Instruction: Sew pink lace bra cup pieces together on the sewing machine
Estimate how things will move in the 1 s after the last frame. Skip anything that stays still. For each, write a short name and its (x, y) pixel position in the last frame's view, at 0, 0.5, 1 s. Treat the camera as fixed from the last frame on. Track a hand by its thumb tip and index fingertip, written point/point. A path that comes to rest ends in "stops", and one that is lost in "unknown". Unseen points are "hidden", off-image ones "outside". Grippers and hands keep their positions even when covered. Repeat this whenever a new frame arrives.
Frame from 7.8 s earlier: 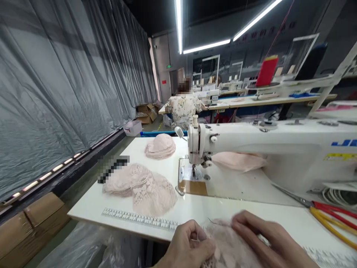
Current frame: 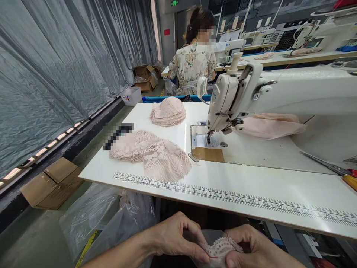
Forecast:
pink lace bra cup piece with sheer mesh: (219, 250) (226, 254) (234, 258)
left hand: outside/(210, 255) (219, 261)/(202, 262) outside
right hand: (226, 264)/(226, 267) (227, 265)/outside outside

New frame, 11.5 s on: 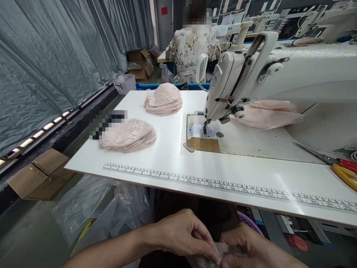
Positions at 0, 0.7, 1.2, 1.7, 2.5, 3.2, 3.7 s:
pink lace bra cup piece with sheer mesh: (215, 257) (213, 258) (212, 254) (217, 259) (217, 257) (219, 255) (223, 257)
left hand: (221, 259)/(217, 256) (206, 265)/(207, 260) (199, 263)/(202, 261) outside/(208, 263) outside/(210, 261) outside/(207, 258) outside/(215, 259)
right hand: outside (227, 264)/outside unknown

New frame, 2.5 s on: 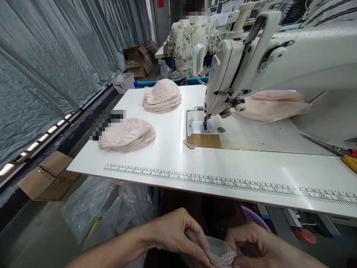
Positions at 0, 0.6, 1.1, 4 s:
pink lace bra cup piece with sheer mesh: (220, 255) (221, 252) (226, 255) (209, 249)
left hand: outside/(212, 258) outside/(209, 256) outside/(218, 257) (206, 247)/(204, 249)
right hand: outside/(231, 266) outside/(235, 265) outside (223, 264)/outside

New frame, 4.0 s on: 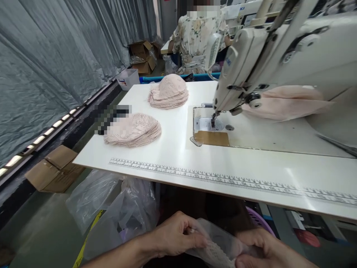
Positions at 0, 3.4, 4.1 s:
pink lace bra cup piece with sheer mesh: (216, 247) (133, 133) (129, 133)
left hand: (215, 245)/(211, 247) (139, 131)/(142, 131) (134, 119)/(132, 123)

